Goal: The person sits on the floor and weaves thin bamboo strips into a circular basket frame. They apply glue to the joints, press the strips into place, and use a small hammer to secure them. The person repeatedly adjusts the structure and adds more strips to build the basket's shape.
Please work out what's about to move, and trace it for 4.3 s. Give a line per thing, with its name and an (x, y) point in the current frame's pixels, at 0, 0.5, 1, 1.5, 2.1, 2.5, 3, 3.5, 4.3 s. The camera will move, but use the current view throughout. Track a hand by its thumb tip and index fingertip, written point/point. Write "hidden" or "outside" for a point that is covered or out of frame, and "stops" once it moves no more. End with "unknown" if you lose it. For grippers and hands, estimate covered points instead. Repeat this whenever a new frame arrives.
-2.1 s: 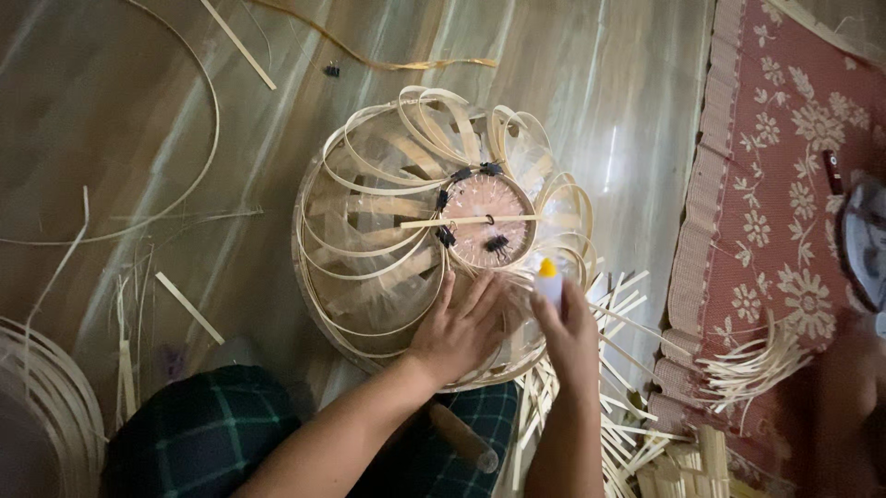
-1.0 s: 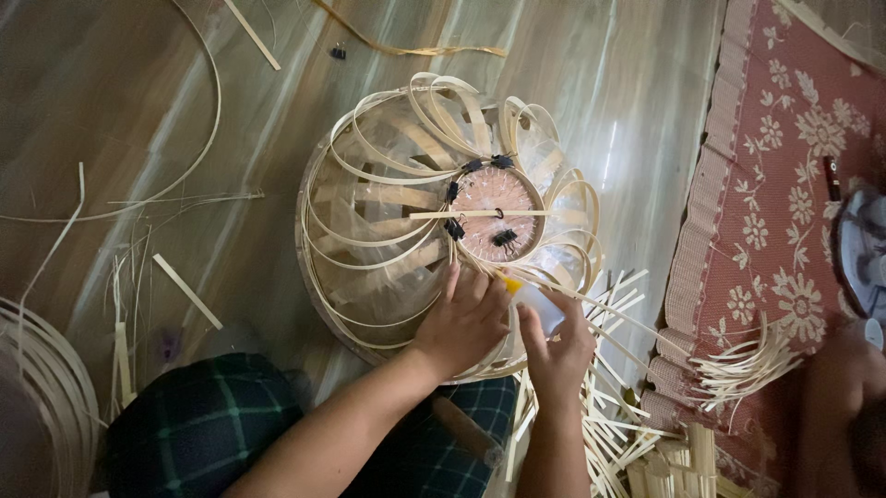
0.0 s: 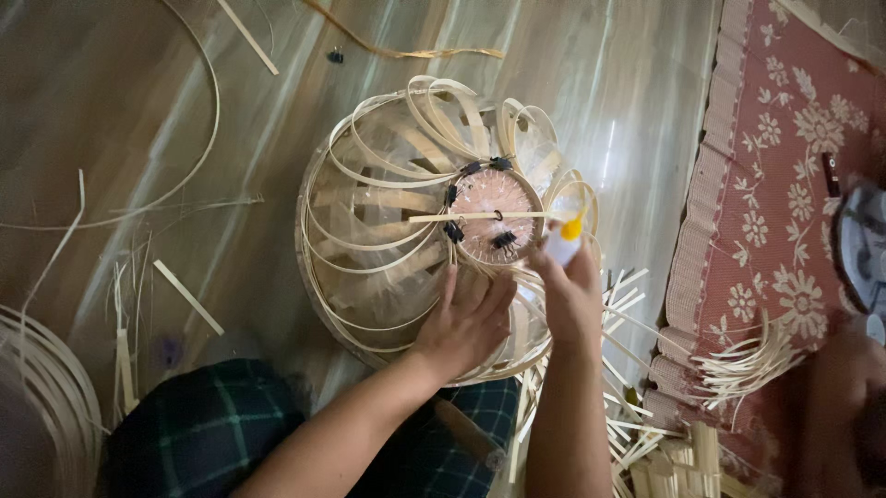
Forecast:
white glue bottle with yellow cap: (563, 241) (520, 193) stops
black binder clip: (503, 241) (503, 241) (495, 249) (506, 259) (505, 251) (489, 258) (488, 257) (490, 260) (492, 265)
right hand: (537, 252)/(544, 234) (496, 204)/(531, 172) (509, 254)/(498, 236) (502, 276)/(503, 247) (506, 260)/(508, 242) (495, 262)/(494, 248) (496, 265)/(497, 242) (519, 275)/(528, 247) (498, 268)/(500, 246)

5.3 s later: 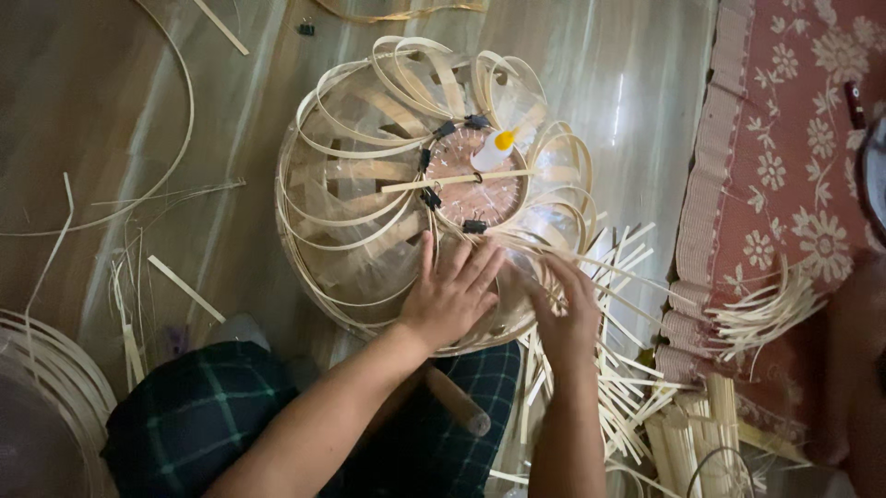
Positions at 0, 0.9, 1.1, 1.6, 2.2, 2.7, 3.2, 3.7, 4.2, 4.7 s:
round bamboo basket frame: (435, 196) (459, 203) (460, 209) (461, 203) (461, 199) (468, 219) stops
wooden-handled knife: (455, 400) (425, 364) (415, 365) (396, 355) (432, 381) (468, 418) (555, 398) (521, 406) (506, 393) (463, 386)
left hand: (497, 297)/(501, 249) (470, 364)/(485, 357) (459, 353)/(474, 346) (437, 334)/(449, 323) (479, 384)/(496, 370) (510, 455)/(529, 404) (407, 326)/(415, 304) (412, 322)/(420, 303) (411, 323)/(419, 304) (524, 423)/(537, 410)
right hand: (528, 286)/(550, 259) (487, 382)/(491, 367) (462, 356)/(469, 348) (446, 342)/(448, 338) (438, 347)/(444, 333) (447, 379)/(461, 357) (499, 385)/(515, 373) (490, 399)/(507, 383) (471, 387)/(488, 368) (437, 377)/(437, 362)

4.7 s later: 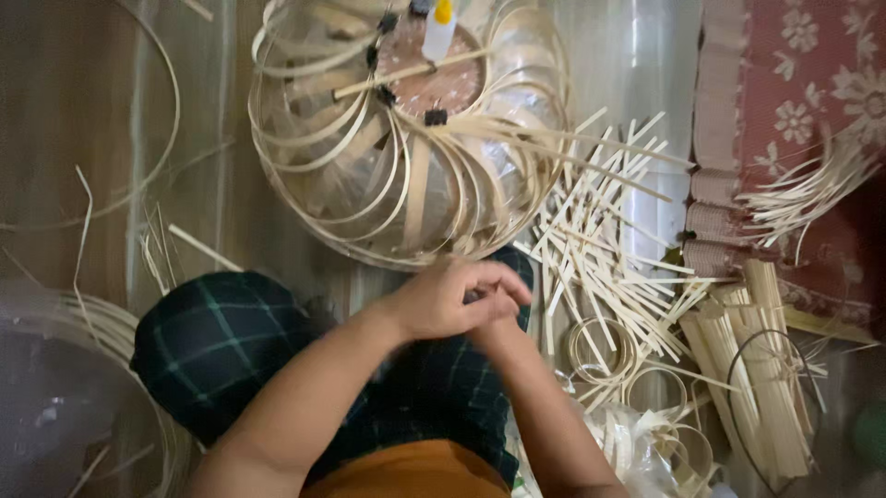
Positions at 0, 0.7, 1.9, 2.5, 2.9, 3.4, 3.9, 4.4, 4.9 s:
round bamboo basket frame: (411, 108) (411, 108) (429, 101) (429, 102) (449, 102) (449, 102) (449, 102) (449, 102) (435, 104)
wooden-handled knife: (475, 295) hidden hidden hidden (496, 269) (563, 260) (621, 271) (546, 315) (557, 297)
left hand: (518, 302)/(531, 288) (447, 259)/(463, 258) (472, 254)/(484, 251) (476, 265)/(488, 262) (510, 276)/(516, 236) (436, 244)/(441, 229) (442, 254)/(452, 243) (345, 233)/(342, 218) (360, 255)/(343, 232)
right hand: (455, 296)/(452, 282) (533, 265)/(532, 259) (484, 251)/(486, 248) (486, 250)/(493, 243) (476, 270)/(481, 253) (530, 254)/(526, 248) (598, 278)/(601, 280) (528, 329)/(543, 330) (546, 288)/(553, 292)

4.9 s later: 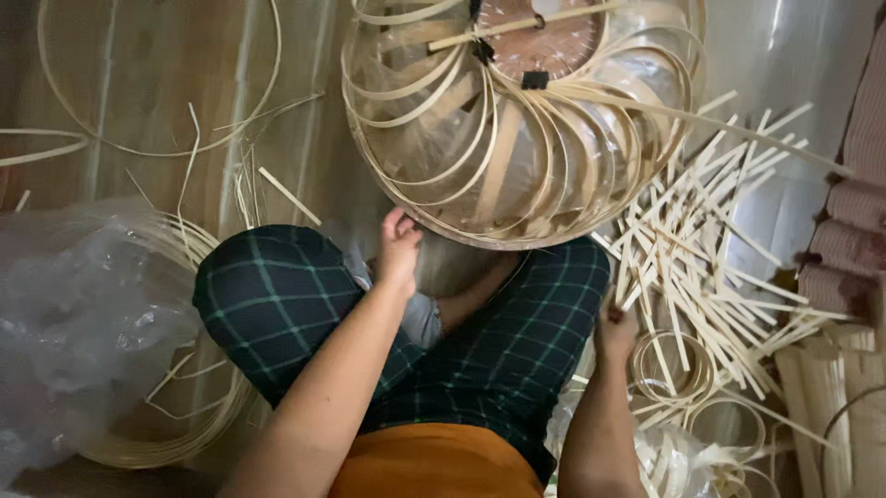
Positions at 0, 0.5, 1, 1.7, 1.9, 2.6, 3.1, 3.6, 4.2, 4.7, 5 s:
round bamboo basket frame: (523, 86) (513, 85) (491, 89) (484, 83) (483, 84) (480, 96) (477, 102) (489, 87) (474, 75) (489, 81) (491, 80)
black binder clip: (534, 80) (534, 80) (534, 80) (534, 80) (534, 80) (534, 80) (534, 80) (534, 80) (598, 118) hidden hidden
left hand: (418, 232)/(405, 207) (432, 238)/(419, 206) (392, 221)/(374, 201) (413, 221)/(385, 210) (416, 222)/(386, 211) (396, 212)/(378, 216) (381, 205)/(343, 196) (514, 203)/(524, 148) (519, 198)/(519, 137) stops
right hand: (602, 298)/(609, 304) (607, 216)/(595, 209) (535, 255)/(532, 241) (562, 229)/(547, 226) (558, 230)/(547, 228) (509, 262)/(519, 253) (545, 280)/(540, 268) (534, 143)/(547, 112) (590, 86)/(600, 63) (554, 166)/(561, 156) (559, 165)/(563, 160)

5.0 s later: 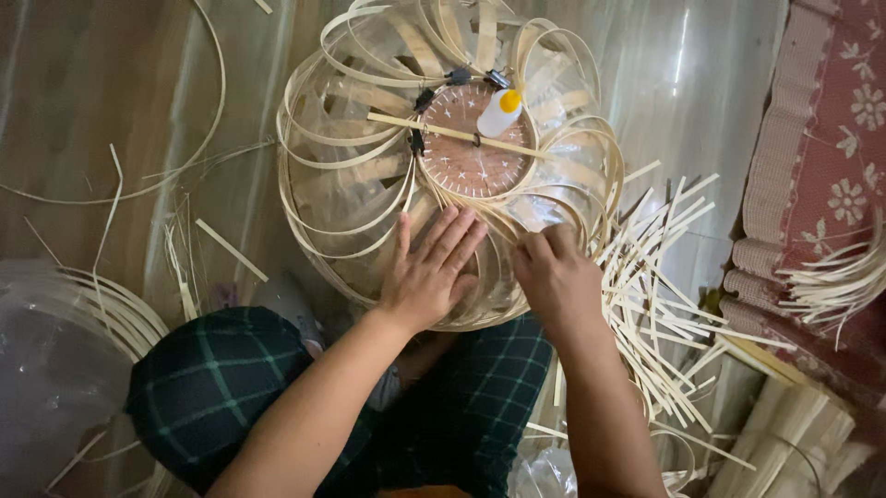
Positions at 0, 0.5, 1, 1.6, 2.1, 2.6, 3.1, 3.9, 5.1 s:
round bamboo basket frame: (450, 166) (448, 159) (447, 155) (442, 149) (439, 144) (444, 147) (447, 147) (443, 144) (437, 146)
left hand: (476, 276)/(482, 223) (476, 273)/(482, 221) (479, 272)/(482, 219) (480, 264)/(481, 213) (482, 262)/(482, 212) (482, 265)/(483, 214) (482, 265)/(482, 214) (481, 266)/(481, 214) (483, 256)/(483, 207)
right hand: (516, 249)/(520, 246) (513, 236)/(520, 226) (508, 230)/(514, 222) (512, 218)/(517, 214) (534, 220)/(543, 221) (602, 291)/(609, 292) (556, 268)/(566, 267) (514, 238)/(524, 231) (522, 151)/(539, 117)

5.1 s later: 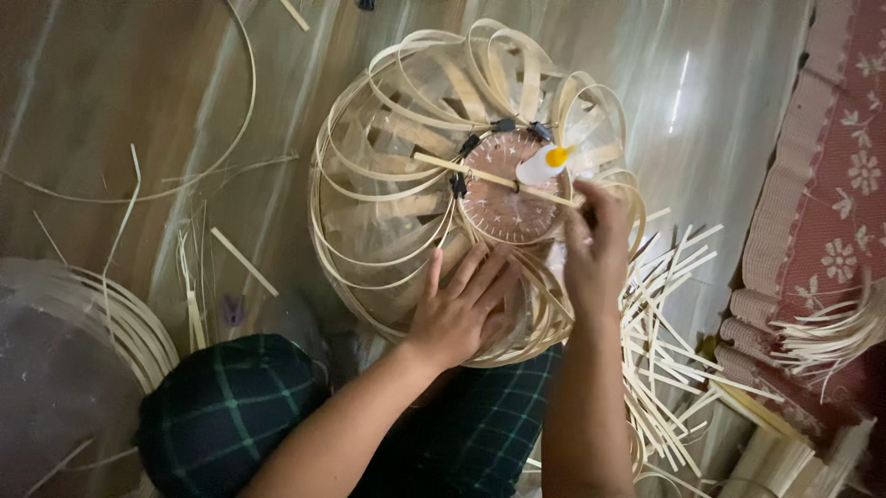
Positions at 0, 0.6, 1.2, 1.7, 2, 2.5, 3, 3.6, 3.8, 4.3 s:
round bamboo basket frame: (475, 196) (475, 197) (475, 200) (473, 198) (473, 199) (487, 208) (490, 206) (486, 203) (484, 200) (474, 199)
white glue bottle with yellow cap: (543, 165) (579, 243) (551, 300) (549, 297) (578, 286) (579, 162) (565, 165) stops
black binder clip: hidden hidden (579, 335) (579, 333) (610, 323) hidden hidden hidden (517, 229) (505, 233)
left hand: (509, 310)/(515, 263) (514, 312)/(519, 264) (513, 314)/(519, 270) (514, 313)/(521, 269) (517, 315)/(523, 268) (520, 318)/(531, 273) (524, 315)/(532, 272) (520, 312)/(530, 267) stops
right hand: (562, 214)/(582, 184) (571, 258)/(582, 240) (539, 308)/(566, 282) (541, 304)/(567, 282) (575, 298)/(591, 277) (557, 183)/(585, 160) (567, 196)/(592, 185) (540, 245)/(543, 219) (523, 238)/(529, 204) (511, 241)/(512, 219)

